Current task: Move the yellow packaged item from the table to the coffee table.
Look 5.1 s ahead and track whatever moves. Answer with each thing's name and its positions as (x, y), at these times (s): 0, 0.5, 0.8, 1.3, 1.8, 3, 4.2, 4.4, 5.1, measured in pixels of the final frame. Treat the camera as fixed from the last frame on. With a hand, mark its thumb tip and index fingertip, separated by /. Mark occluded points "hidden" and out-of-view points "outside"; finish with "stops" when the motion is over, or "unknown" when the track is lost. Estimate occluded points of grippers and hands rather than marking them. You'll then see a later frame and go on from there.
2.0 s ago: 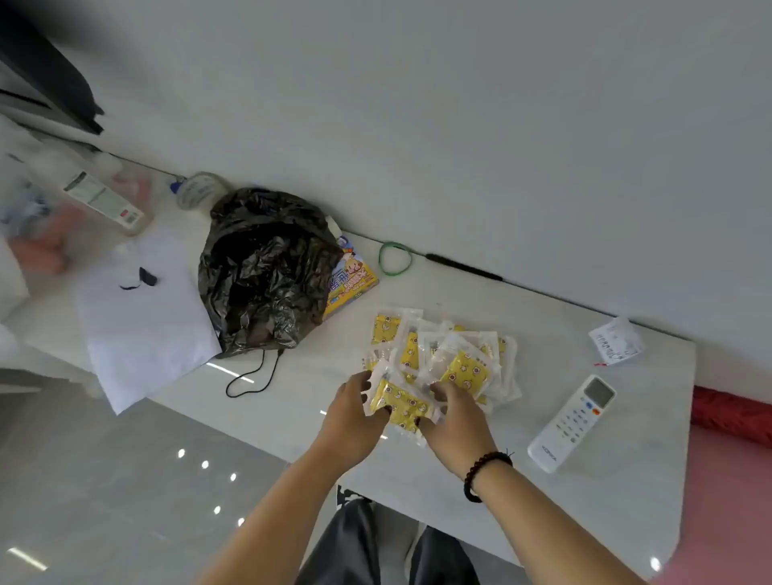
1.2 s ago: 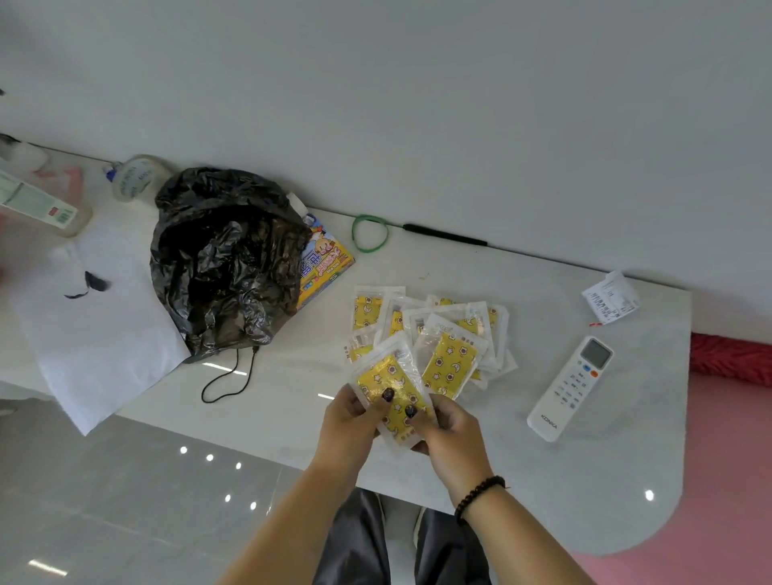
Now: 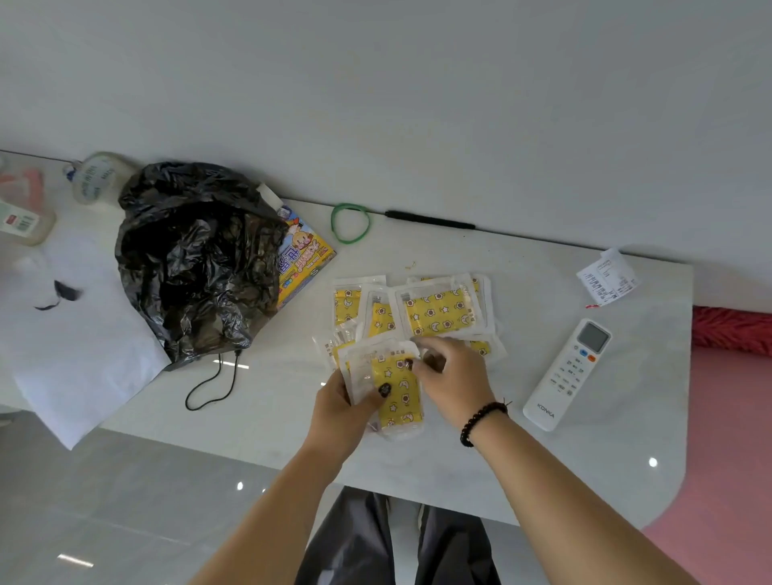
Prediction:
stack of yellow patterned packets: (388, 388) (369, 381) (371, 379) (374, 381) (369, 388) hidden hidden hidden outside
stack of yellow patterned packets: (439, 310) (433, 322) (441, 333) (468, 352) (533, 397) hidden hidden hidden outside
left hand: (383, 388)/(376, 366) (355, 381)/(345, 368) (359, 381)/(348, 366) (359, 382)/(350, 365) (343, 403)/(338, 381) unknown
right hand: (415, 359)/(411, 336) (432, 330)/(451, 289) (440, 347)/(463, 313) (463, 355)/(481, 362) (513, 386)/(509, 355) unknown

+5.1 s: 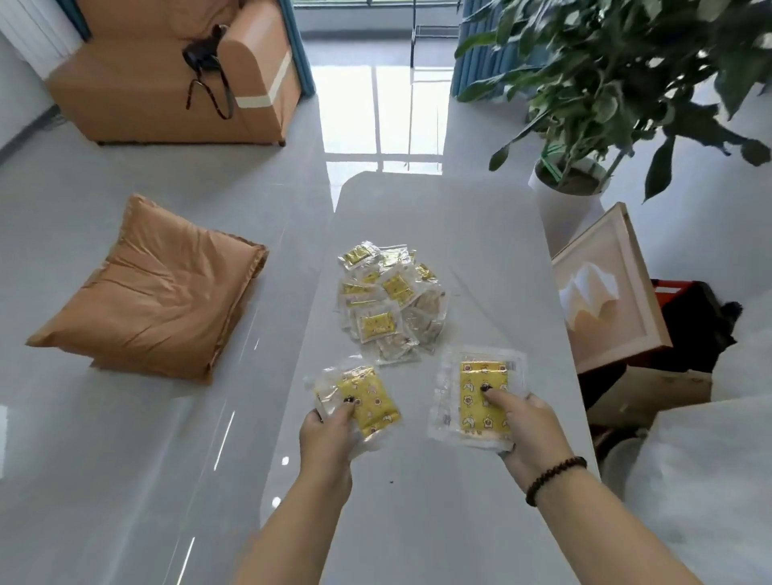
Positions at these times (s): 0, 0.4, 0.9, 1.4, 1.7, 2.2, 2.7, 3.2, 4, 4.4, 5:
stack of yellow patterned packets: (361, 402) (369, 375) (371, 364) (369, 357) (369, 357) (369, 357) (369, 357) hidden hidden hidden hidden
stack of yellow patterned packets: (481, 397) (435, 371) (412, 360) (415, 371) (415, 371) (415, 371) (415, 371) hidden hidden hidden hidden
left hand: (354, 408)/(351, 402) (358, 374)/(359, 371) (358, 358)/(360, 354) (372, 343)/(371, 335) (390, 341)/(402, 325) outside unknown
right hand: (482, 396)/(484, 387) (437, 375)/(437, 371) (423, 366)/(428, 357) (436, 367)/(437, 353) (471, 388)/(466, 366) outside unknown

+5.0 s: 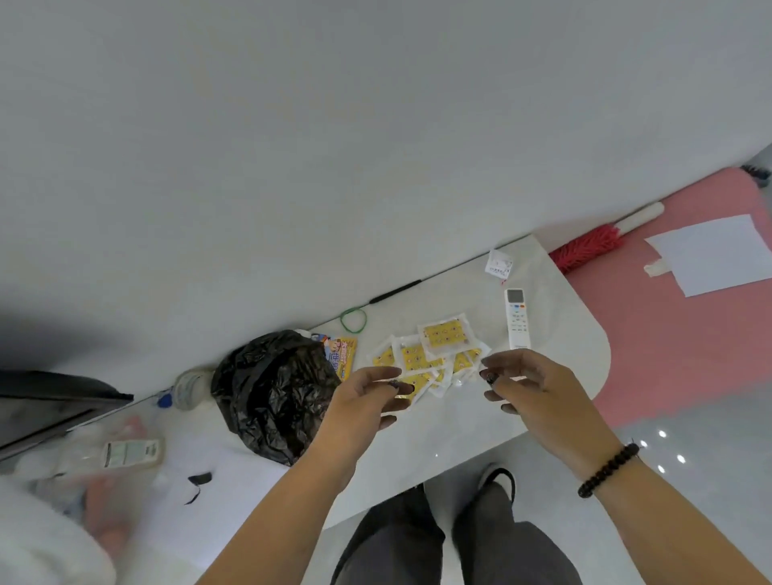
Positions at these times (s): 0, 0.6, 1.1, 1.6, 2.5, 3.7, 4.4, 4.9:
stack of yellow patterned packets: (445, 335) (445, 335) (435, 334) (449, 340) (419, 364) (475, 381) (483, 374) (489, 403)
yellow patterned packet: (416, 385) (416, 385) (416, 385) (416, 385) (416, 385) (430, 366) (426, 383) (431, 392)
left hand: (390, 387)/(403, 371) (409, 375)/(409, 360) (426, 367)/(413, 336) (415, 360)/(402, 354) (414, 367)/(414, 359) (427, 362)/(420, 348) (419, 379)/(412, 371) (425, 381)/(418, 376)
right hand: (494, 381)/(480, 366) (460, 352)/(454, 345) (437, 348)/(442, 312) (446, 352)/(459, 333) (431, 356)/(434, 352) (483, 375)/(475, 371) (491, 367)/(484, 363) (497, 397)/(491, 391)

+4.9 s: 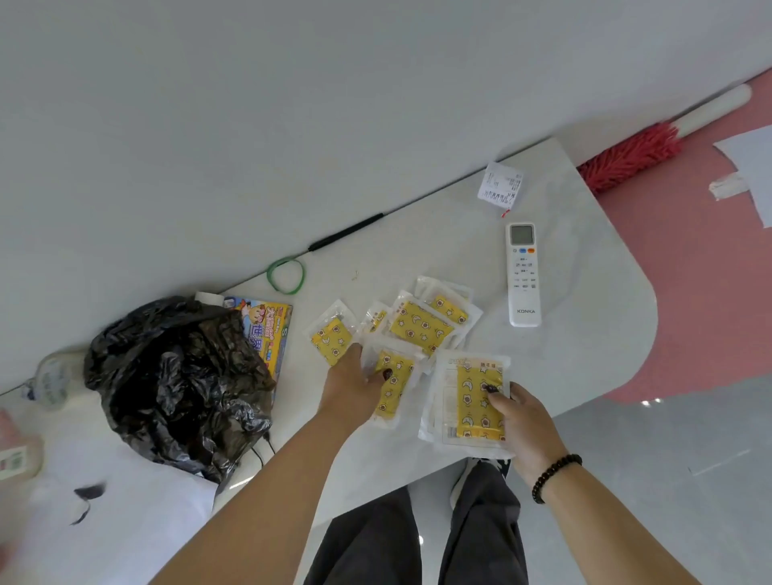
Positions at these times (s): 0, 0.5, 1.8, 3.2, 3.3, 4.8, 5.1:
stack of yellow patterned packets: (473, 402) (462, 405) hidden hidden hidden outside outside
yellow patterned packet: (390, 384) (303, 471) hidden hidden hidden outside outside
left hand: (382, 368)/(371, 360) (325, 427)/(289, 396) unknown
right hand: (486, 393)/(477, 385) (451, 413)/(454, 381) unknown

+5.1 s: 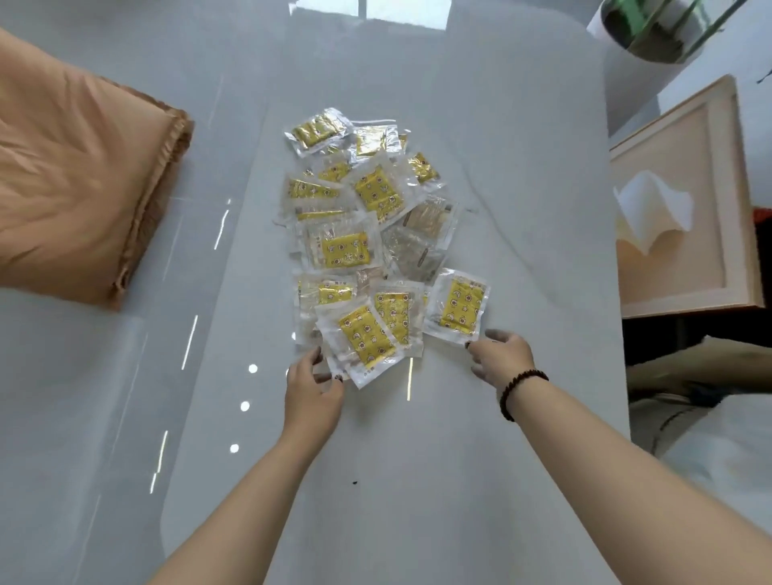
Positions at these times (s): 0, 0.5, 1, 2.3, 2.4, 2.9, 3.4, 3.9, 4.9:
left hand: (336, 375)/(324, 344) outside/(490, 533) unknown
right hand: (468, 347)/(482, 333) outside/(620, 537) unknown

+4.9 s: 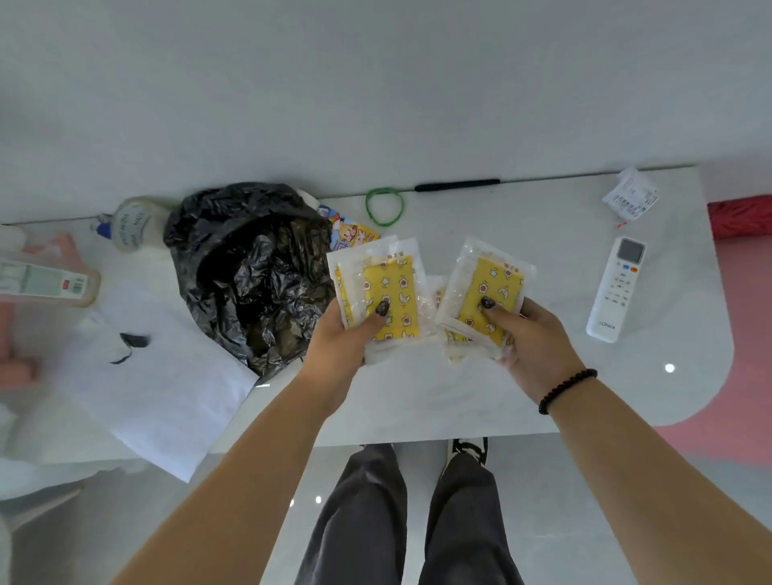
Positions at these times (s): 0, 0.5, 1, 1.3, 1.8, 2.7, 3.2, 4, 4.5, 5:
bunch of yellow patterned packets: (384, 297) (58, 364) hidden hidden hidden hidden hidden hidden outside outside
bunch of yellow patterned packets: (489, 298) (538, 294) hidden hidden hidden hidden hidden hidden outside outside
left hand: (384, 314)/(380, 289) (85, 423)/outside unknown
right hand: (482, 312)/(474, 298) (549, 319)/(525, 278) unknown

